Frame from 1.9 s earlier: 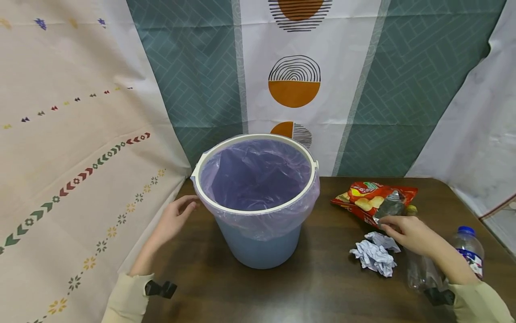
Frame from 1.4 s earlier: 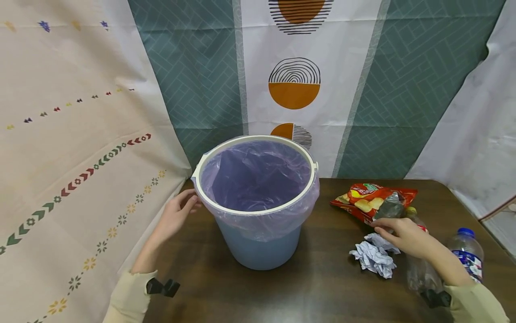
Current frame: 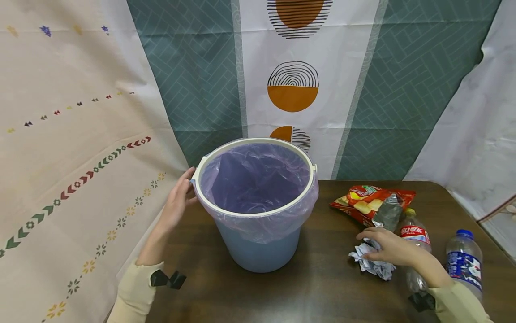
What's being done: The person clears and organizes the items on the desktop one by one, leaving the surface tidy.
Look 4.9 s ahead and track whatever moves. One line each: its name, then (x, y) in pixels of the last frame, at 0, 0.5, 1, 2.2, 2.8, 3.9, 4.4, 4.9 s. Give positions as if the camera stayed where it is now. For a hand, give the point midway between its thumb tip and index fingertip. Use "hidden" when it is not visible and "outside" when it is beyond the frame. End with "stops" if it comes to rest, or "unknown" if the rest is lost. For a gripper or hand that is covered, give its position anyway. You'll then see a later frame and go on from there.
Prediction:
crumpled white paper ball: (368, 251) (369, 251) (369, 251) (367, 231) (365, 217) (360, 202) (358, 194) (361, 187)
right hand: (358, 250) (359, 254) (363, 258) (358, 235) (356, 220) (350, 206) (349, 197) (350, 190)

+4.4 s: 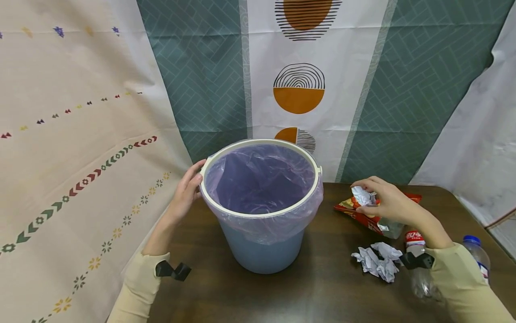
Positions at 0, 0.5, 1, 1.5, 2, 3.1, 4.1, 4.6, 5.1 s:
crumpled white paper ball: (364, 196) (367, 190) (363, 183) (358, 176) (352, 170) (338, 161) (328, 160) (320, 158) (312, 159)
right hand: (354, 199) (356, 193) (352, 185) (347, 176) (342, 172) (330, 162) (320, 160) (311, 160) (304, 161)

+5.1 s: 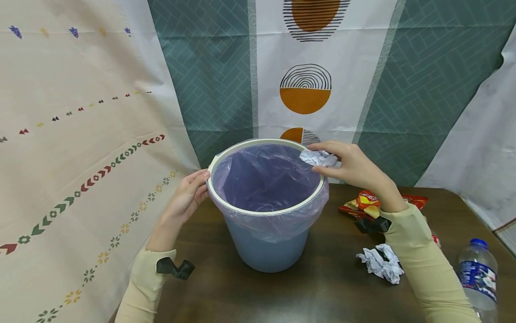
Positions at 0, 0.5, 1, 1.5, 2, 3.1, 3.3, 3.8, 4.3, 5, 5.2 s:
crumpled white paper ball: (318, 159) (306, 169) hidden hidden hidden hidden hidden hidden hidden hidden hidden
right hand: (310, 161) (305, 162) (310, 160) (322, 157) (331, 157) (334, 181) (333, 188) (334, 204) (339, 214) (348, 226) (351, 233)

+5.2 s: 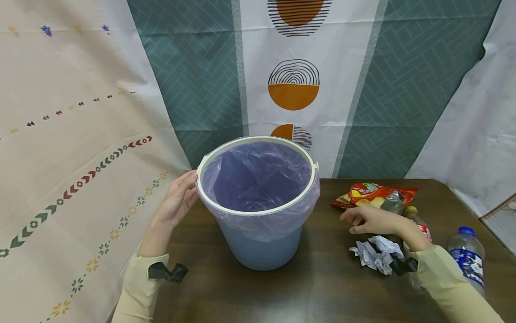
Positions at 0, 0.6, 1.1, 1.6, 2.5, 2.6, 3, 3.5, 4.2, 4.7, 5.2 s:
crumpled white paper ball: (364, 254) (364, 254) (361, 252) (358, 249) (351, 225) (351, 223) (345, 214) (341, 207) (343, 201) (343, 191) (342, 186)
right hand: (343, 228) (358, 252) (359, 257) (354, 253) (342, 227) (342, 226) (338, 215) (334, 207) (335, 201) (336, 189) (337, 183)

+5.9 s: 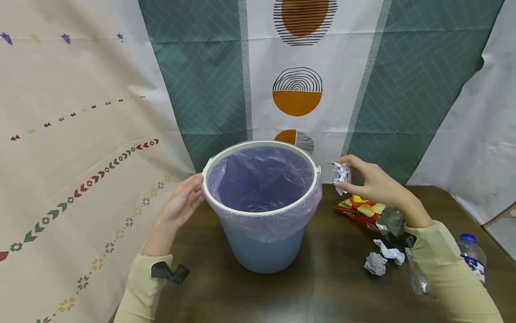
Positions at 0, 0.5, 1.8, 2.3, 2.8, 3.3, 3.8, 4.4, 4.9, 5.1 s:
crumpled white paper ball: (342, 177) (337, 170) (325, 149) (314, 150) (296, 156) hidden hidden hidden hidden hidden
right hand: (335, 176) (331, 170) (319, 148) (310, 149) (296, 155) (302, 159) (311, 158) (332, 162) (336, 179) (338, 188)

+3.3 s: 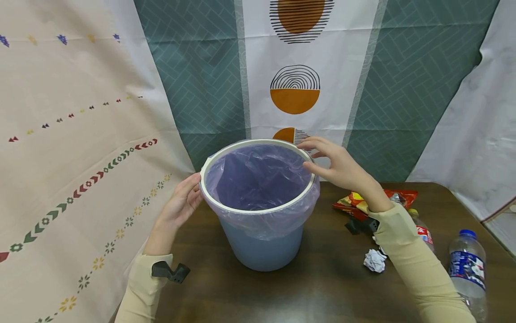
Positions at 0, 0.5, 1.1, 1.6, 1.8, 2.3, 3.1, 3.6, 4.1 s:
right hand: (299, 157) (308, 156) (329, 160) (334, 177) (336, 186) (340, 202) (351, 227) (357, 236) (361, 251)

